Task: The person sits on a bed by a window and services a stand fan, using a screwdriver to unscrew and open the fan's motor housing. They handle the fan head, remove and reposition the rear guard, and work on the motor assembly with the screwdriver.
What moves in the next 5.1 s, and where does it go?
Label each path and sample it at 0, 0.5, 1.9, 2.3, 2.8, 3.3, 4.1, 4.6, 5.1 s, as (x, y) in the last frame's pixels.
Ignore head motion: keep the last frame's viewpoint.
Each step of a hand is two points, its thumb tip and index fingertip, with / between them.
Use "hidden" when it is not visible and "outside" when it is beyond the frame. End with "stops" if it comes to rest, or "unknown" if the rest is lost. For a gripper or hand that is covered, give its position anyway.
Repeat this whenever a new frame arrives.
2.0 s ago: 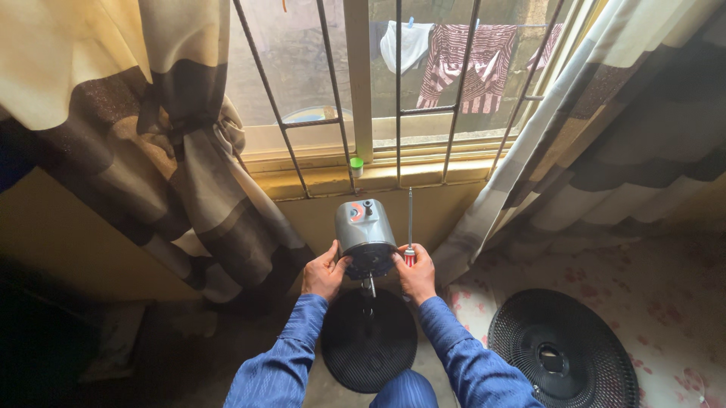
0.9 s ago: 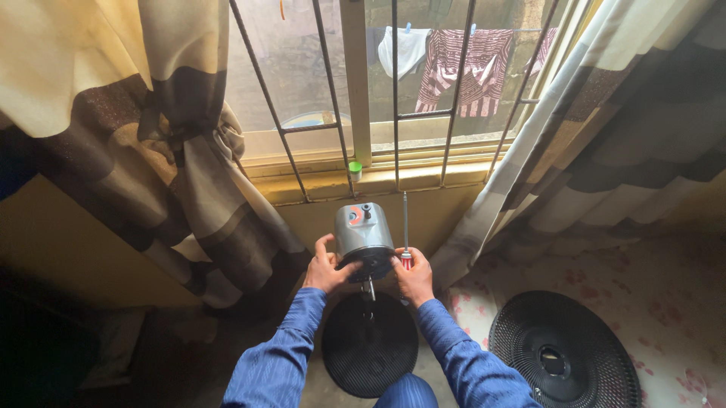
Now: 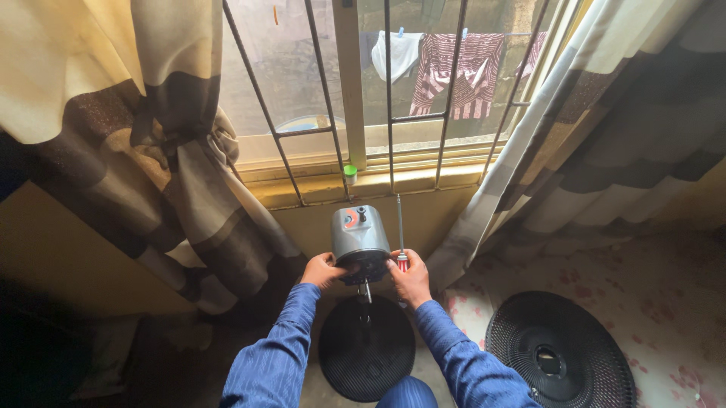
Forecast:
red-handled screwdriver: (402, 246) (413, 277) (395, 314) (394, 312) (391, 312) (381, 311) (379, 304) (383, 299) (388, 310)
left hand: (360, 266)/(351, 254) (360, 266)/(347, 257) (360, 267)/(342, 257) (361, 267)/(341, 256) (361, 267)/(338, 257) (361, 264)/(333, 251) (349, 271)/(331, 224) (348, 269)/(339, 226) (335, 246)/(318, 227)
right hand: (384, 257)/(391, 253) (408, 300)/(410, 280) (401, 334)/(401, 318) (400, 332)/(399, 317) (395, 331)/(395, 315) (387, 322)/(383, 312) (383, 315)/(381, 306) (385, 310)/(385, 300) (391, 328)/(391, 311)

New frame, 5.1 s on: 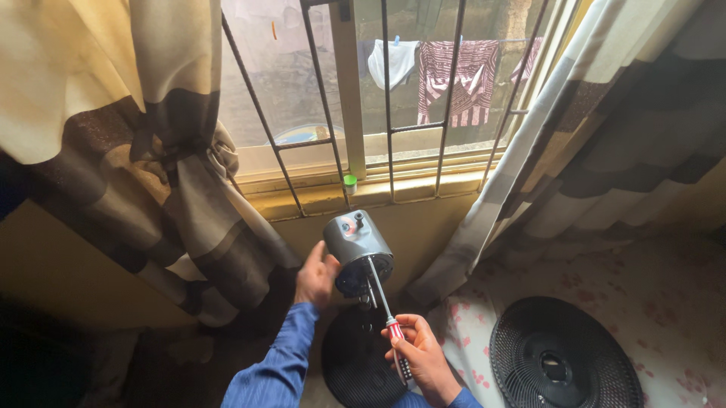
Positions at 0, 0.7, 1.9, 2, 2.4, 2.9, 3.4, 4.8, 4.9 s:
red-handled screwdriver: (391, 321) (400, 334) (399, 336) (399, 336) (399, 336) (399, 335) (401, 331) (401, 289) (398, 285)
left hand: (337, 256)/(319, 238) (322, 237)/(360, 259) (324, 239)/(358, 249) (325, 238)/(359, 250) (325, 241)/(360, 255) (326, 240)/(362, 257) (324, 238)/(362, 259) (305, 263)/(330, 267) (301, 267)/(319, 267)
right hand: (394, 339)/(394, 321) (401, 352)/(402, 328) (402, 359)/(405, 335) (402, 360)/(405, 337) (401, 361)/(405, 337) (402, 361)/(405, 338) (403, 356)/(407, 333) (383, 291)/(384, 286) (379, 287)/(381, 283)

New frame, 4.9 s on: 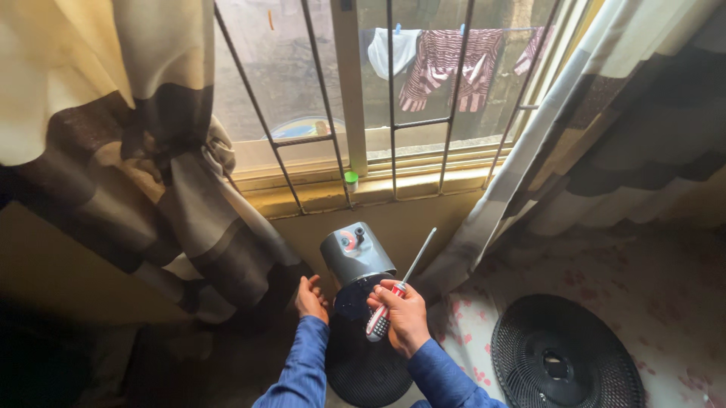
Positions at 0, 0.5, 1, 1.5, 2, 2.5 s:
red-handled screwdriver: (400, 286) (391, 274) (390, 265) (361, 313) (416, 283) (404, 272)
grey fan motor head: (357, 262) (359, 253) (358, 244) (359, 256) stops
left hand: (301, 266)/(320, 266) (351, 264)/(352, 263) (364, 263)/(364, 263) (350, 299)/(364, 295) (337, 299)/(333, 290) (355, 294)/(321, 263)
right hand: (381, 288)/(383, 283) (368, 276)/(374, 271) (368, 264)/(370, 266) (361, 326)/(366, 322) (398, 290)/(405, 274) (392, 288)/(387, 249)

